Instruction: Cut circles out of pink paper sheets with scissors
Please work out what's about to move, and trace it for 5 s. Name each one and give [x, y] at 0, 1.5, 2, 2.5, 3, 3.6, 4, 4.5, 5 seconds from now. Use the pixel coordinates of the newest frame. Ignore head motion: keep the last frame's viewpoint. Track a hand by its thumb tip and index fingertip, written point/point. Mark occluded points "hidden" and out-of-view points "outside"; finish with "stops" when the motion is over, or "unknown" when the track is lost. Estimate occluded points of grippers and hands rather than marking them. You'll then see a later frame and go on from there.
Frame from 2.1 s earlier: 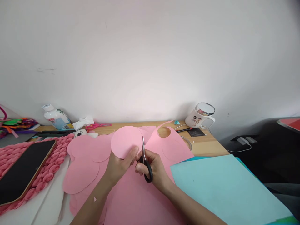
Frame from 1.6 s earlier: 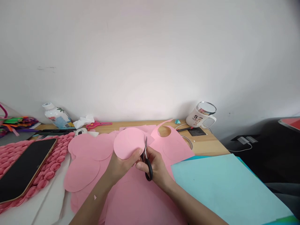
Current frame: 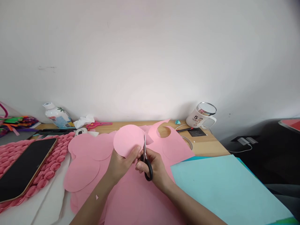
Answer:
pink paper sheet with cut-out holes: [162, 148] [161, 148] [161, 148] [160, 148] [159, 147] [158, 147] [157, 146] [154, 145] [144, 146]
left hand: [140, 147]/[137, 157] [139, 150]/[135, 161] [137, 149]/[133, 160] [137, 147]/[132, 156] [139, 148]/[138, 154] [140, 148]/[136, 156] [139, 148]/[136, 154] [138, 149]/[134, 157] [137, 148]/[129, 160]
right hand: [134, 165]/[139, 161] [136, 165]/[145, 162] [136, 164]/[140, 160] [133, 167]/[137, 161] [135, 165]/[141, 160] [135, 165]/[141, 159] [136, 164]/[143, 159] [135, 164]/[140, 158] [137, 163]/[139, 158]

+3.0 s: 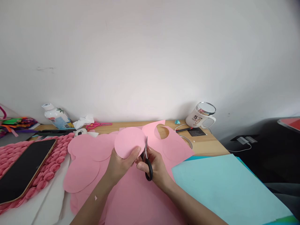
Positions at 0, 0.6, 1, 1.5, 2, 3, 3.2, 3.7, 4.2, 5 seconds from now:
black-handled scissors: [147, 159] [147, 158] [147, 159] [147, 159] [147, 158] [149, 154] [151, 153] [153, 148] stops
pink paper circle: [130, 142] [130, 142] [130, 142] [129, 141] [129, 139] [130, 135] [106, 131] [85, 146] [82, 146] [89, 148]
pink paper sheet with cut-out holes: [158, 147] [158, 147] [157, 146] [154, 145] [144, 146] stops
left hand: [139, 148]/[138, 154] [139, 148]/[136, 156] [138, 148]/[136, 154] [138, 149]/[134, 157] [137, 148]/[129, 160] [133, 140]/[127, 159] [114, 133]/[115, 145] [97, 142]/[102, 143] [103, 139]/[103, 138] [131, 147]/[135, 143]
right hand: [135, 165]/[141, 160] [135, 165]/[141, 159] [136, 164]/[143, 159] [135, 164]/[140, 159] [137, 163]/[139, 158] [140, 157]/[141, 156] [143, 151]/[145, 156] [146, 144]/[148, 153] [147, 143]/[148, 151] [149, 142]/[150, 149]

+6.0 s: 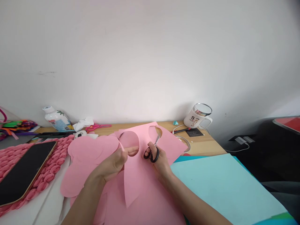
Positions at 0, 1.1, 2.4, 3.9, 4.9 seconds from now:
black-handled scissors: [154, 147] [152, 152] [141, 160] [146, 158] [147, 157]
pink paper sheet with cut-out holes: [143, 149] [135, 138] [123, 132] [126, 132] [127, 131]
right hand: [149, 142]/[150, 151] [144, 150]/[145, 150] [129, 171]/[134, 161] [135, 161]/[139, 159] [135, 162]/[139, 155]

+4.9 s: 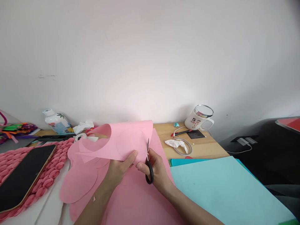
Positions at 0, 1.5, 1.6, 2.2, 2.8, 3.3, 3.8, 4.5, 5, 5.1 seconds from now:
left hand: [136, 152]/[131, 157] [135, 152]/[132, 157] [136, 152]/[133, 159] [138, 153]/[136, 151] [136, 152]/[137, 151] [136, 150]/[136, 144] [135, 151]/[135, 141] [133, 151]/[136, 145] [135, 153]/[135, 141] [135, 153]/[135, 141]

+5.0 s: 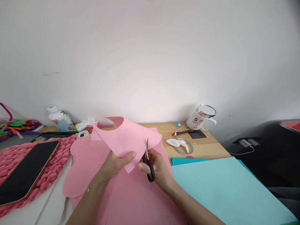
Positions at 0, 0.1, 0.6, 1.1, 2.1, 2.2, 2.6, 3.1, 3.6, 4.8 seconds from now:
pink paper sheet with cut-out holes: [130, 132] [130, 131] [129, 131] [129, 131] [140, 131] [140, 131] [145, 129] [145, 129] [143, 130] [141, 133]
left hand: [137, 150]/[137, 139] [137, 150]/[137, 138] [135, 151]/[136, 141] [130, 148]/[133, 141] [134, 141]/[133, 146] [134, 141]/[132, 146] [135, 144]/[135, 148] [136, 144]/[136, 146] [136, 143]/[136, 150] [141, 147]/[138, 149]
right hand: [135, 167]/[143, 160] [136, 167]/[142, 160] [135, 166]/[142, 161] [135, 167]/[140, 161] [138, 159]/[138, 158] [138, 160]/[137, 158] [137, 158]/[138, 159] [138, 158]/[140, 159] [138, 159]/[140, 158] [135, 164]/[140, 164]

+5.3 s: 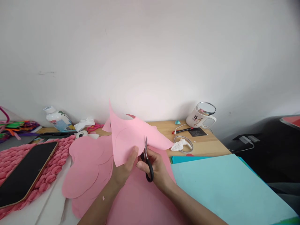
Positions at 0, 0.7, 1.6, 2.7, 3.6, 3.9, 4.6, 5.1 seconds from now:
pink paper sheet with cut-out holes: [140, 133] [140, 132] [157, 139] [157, 139] [157, 139] [158, 138] [161, 138] [162, 138]
left hand: [137, 147]/[133, 142] [136, 147]/[136, 153] [135, 146]/[139, 141] [139, 147]/[137, 144] [138, 146]/[141, 152] [138, 146]/[140, 148] stops

